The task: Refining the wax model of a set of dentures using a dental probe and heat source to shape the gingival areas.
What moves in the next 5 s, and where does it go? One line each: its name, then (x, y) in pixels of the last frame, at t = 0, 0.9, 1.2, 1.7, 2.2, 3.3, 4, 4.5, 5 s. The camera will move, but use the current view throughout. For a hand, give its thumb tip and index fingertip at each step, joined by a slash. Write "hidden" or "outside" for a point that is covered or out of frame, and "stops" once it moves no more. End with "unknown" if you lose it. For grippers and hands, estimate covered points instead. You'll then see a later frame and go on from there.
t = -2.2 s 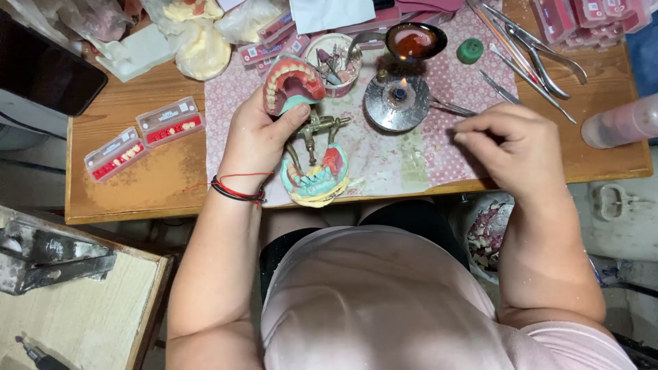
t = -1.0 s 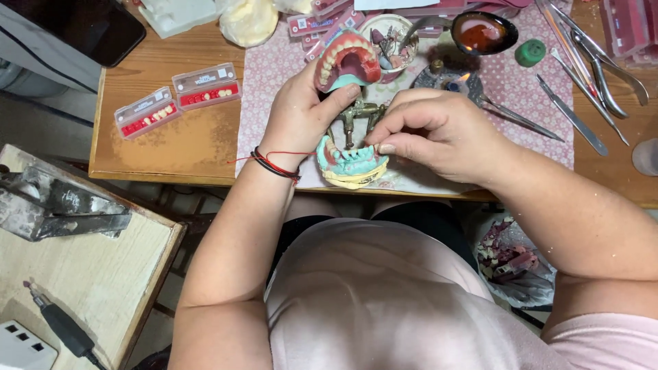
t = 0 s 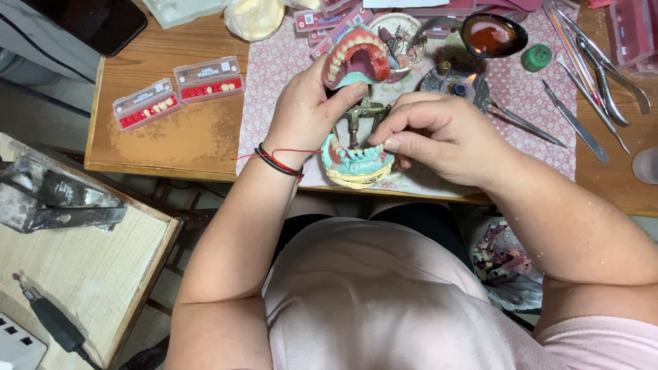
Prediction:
wax denture model on hinged articulator: (356, 113) (357, 112) (357, 111) (358, 112) (358, 112) (370, 144) (378, 155) stops
left hand: (363, 85)/(354, 58) (362, 83)/(354, 57) (361, 84)/(355, 56) (364, 83)/(352, 60) (365, 83)/(352, 62) (351, 119)/(382, 83) (396, 190)/(391, 114) (398, 202)/(391, 118) (398, 202)/(390, 116)
right hand: (385, 141)/(373, 142) (383, 141)/(374, 141) (387, 145)/(378, 141) (386, 145)/(377, 144) (386, 146)/(377, 145) (381, 200)/(421, 100) (389, 207)/(421, 134) (387, 208)/(409, 148) (392, 204)/(411, 168)

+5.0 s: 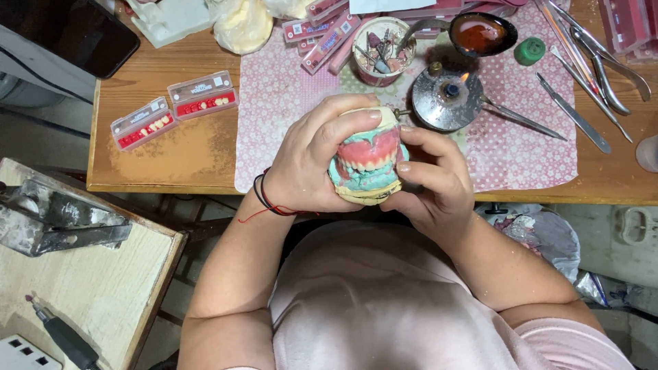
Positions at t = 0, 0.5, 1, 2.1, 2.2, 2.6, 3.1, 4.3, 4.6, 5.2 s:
wax denture model on hinged articulator: (367, 156) (370, 158) (363, 153) (362, 157) (360, 157) (360, 157) (359, 156) (365, 143) (367, 139) (378, 152)
left hand: (392, 202)/(377, 117) (392, 195)/(374, 123) (390, 181)/(371, 116) (388, 186)/(365, 118) (386, 190)/(362, 118) (381, 201)/(357, 121) (382, 199)/(356, 122) (387, 187)/(364, 109) (385, 179)/(364, 104) (386, 182)/(367, 125)
right hand: (387, 204)/(404, 167) (403, 206)/(421, 158) (399, 154)/(405, 153) (398, 160)/(405, 153) (400, 162)/(401, 152) (396, 179)/(392, 166) (394, 176)/(393, 167) (538, 148)/(528, 154) (583, 106)/(561, 116) (625, 249)/(638, 247)

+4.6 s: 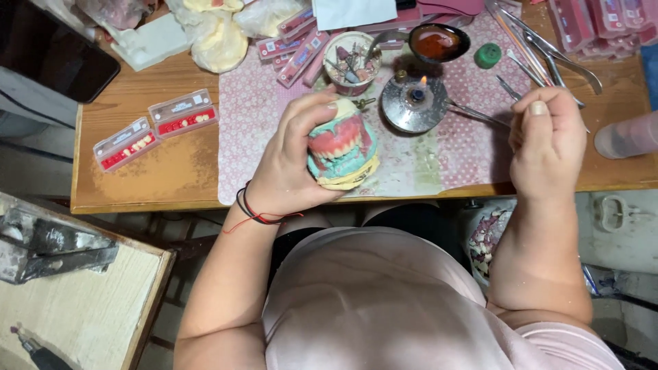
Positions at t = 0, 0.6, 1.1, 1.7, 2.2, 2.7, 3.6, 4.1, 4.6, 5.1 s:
wax denture model on hinged articulator: (341, 144) (352, 155) (340, 148) (336, 152) (340, 148) (338, 150) (337, 148) (333, 149) (332, 154) (322, 148)
left hand: (362, 181)/(334, 111) (364, 184)/(338, 130) (363, 180)/(329, 115) (359, 175)/(331, 120) (352, 177)/(332, 119) (363, 177)/(334, 118) (359, 175)/(330, 119) (350, 179)/(321, 119) (353, 195)/(316, 128) (334, 199)/(300, 120)
right hand: (537, 102)/(519, 112) (600, 234)/(612, 231) (413, 190)/(406, 182) (369, 171)/(362, 169) (379, 158)/(365, 168) (370, 170)/(373, 167) (371, 161)/(361, 161) (432, 117)/(473, 111) (466, 17)/(470, 20) (490, 58)/(515, 57)

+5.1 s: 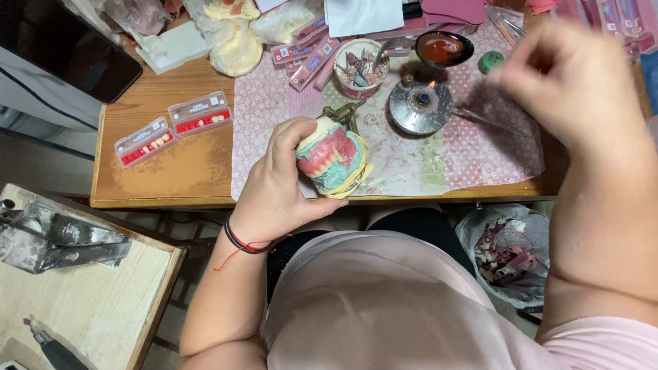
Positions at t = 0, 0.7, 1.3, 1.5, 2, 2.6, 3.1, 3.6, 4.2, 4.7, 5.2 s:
wax denture model on hinged articulator: (332, 154) (304, 150) (259, 128) (297, 130) (338, 130) (342, 136) (343, 139) stops
metal wax spatula probe: (493, 123) (499, 129) (497, 102) (493, 100) (508, 78) (518, 87) (486, 100) (431, 152) (430, 152) (510, 71) (491, 101)
left hand: (342, 203)/(313, 128) (331, 197)/(263, 128) (305, 179)/(205, 105) (339, 178)/(251, 106) (368, 178)/(302, 106) (370, 183)/(308, 109) (371, 189)/(314, 115) stops
right hand: (491, 73)/(514, 72) (507, 149)/(507, 151) (497, 94)/(492, 91) (503, 89)/(491, 96) (535, 66)/(514, 71) (545, 75)/(519, 81) (512, 88)/(495, 94) (452, 144)/(437, 145) (447, 149)/(435, 145) (535, 56)/(511, 62) (521, 88)/(492, 96)

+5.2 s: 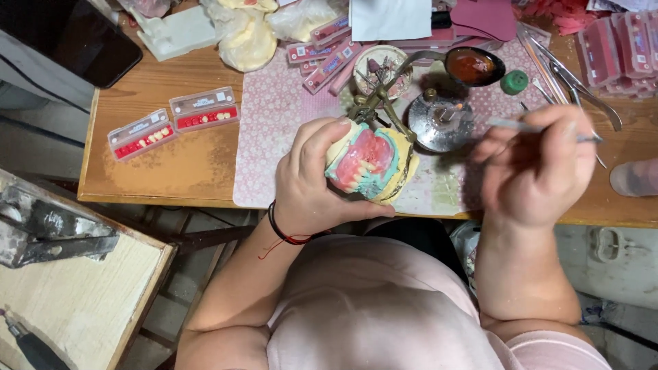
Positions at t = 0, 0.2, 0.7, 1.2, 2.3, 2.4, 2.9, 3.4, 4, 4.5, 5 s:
metal wax spatula probe: (526, 127) (469, 165) (455, 177) (454, 192) (457, 214) (460, 213) (462, 213) (460, 219) (470, 210) (478, 197) (474, 193)
right hand: (567, 120)/(531, 123) (506, 159)/(478, 162) (479, 178)/(461, 171) (475, 201)/(457, 190) (475, 226)/(456, 213) (477, 223)/(459, 210) (481, 223)/(461, 208) (477, 230)/(460, 213) (480, 211)/(480, 205) (483, 193)/(487, 180) (497, 193)/(486, 177)

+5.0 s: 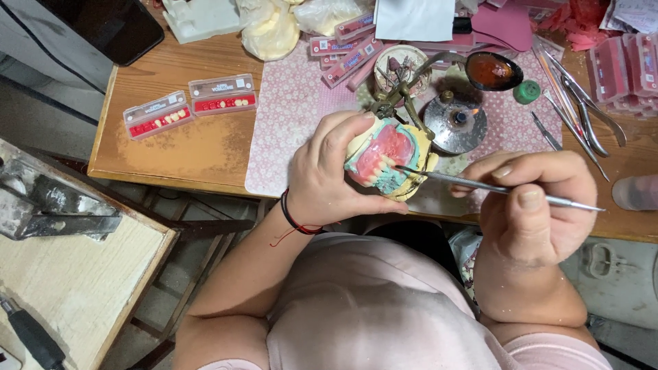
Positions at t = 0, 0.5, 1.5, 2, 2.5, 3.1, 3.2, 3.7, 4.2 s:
wax denture model on hinged articulator: (388, 152) (393, 156) (389, 161) (388, 164) (388, 165) (384, 157) (384, 153) stops
metal wax spatula probe: (498, 189) (597, 113) (480, 149) (456, 152) (456, 154) (488, 162) (483, 174) (424, 163) (411, 157)
left hand: (409, 212)/(367, 119) (410, 209)/(368, 121) (407, 220)/(363, 128) (405, 227)/(362, 127) (404, 229)/(364, 127) (406, 208)/(359, 124) (406, 204)/(357, 122) (399, 188)/(364, 122) (409, 197)/(364, 122)
right hand: (523, 189)/(509, 175) (623, 103)/(603, 105) (424, 208)/(469, 171) (408, 212)/(451, 177) (409, 210)/(451, 179) (414, 201)/(476, 199) (415, 199)/(466, 211) (412, 196)/(430, 194) (417, 183)/(421, 185)

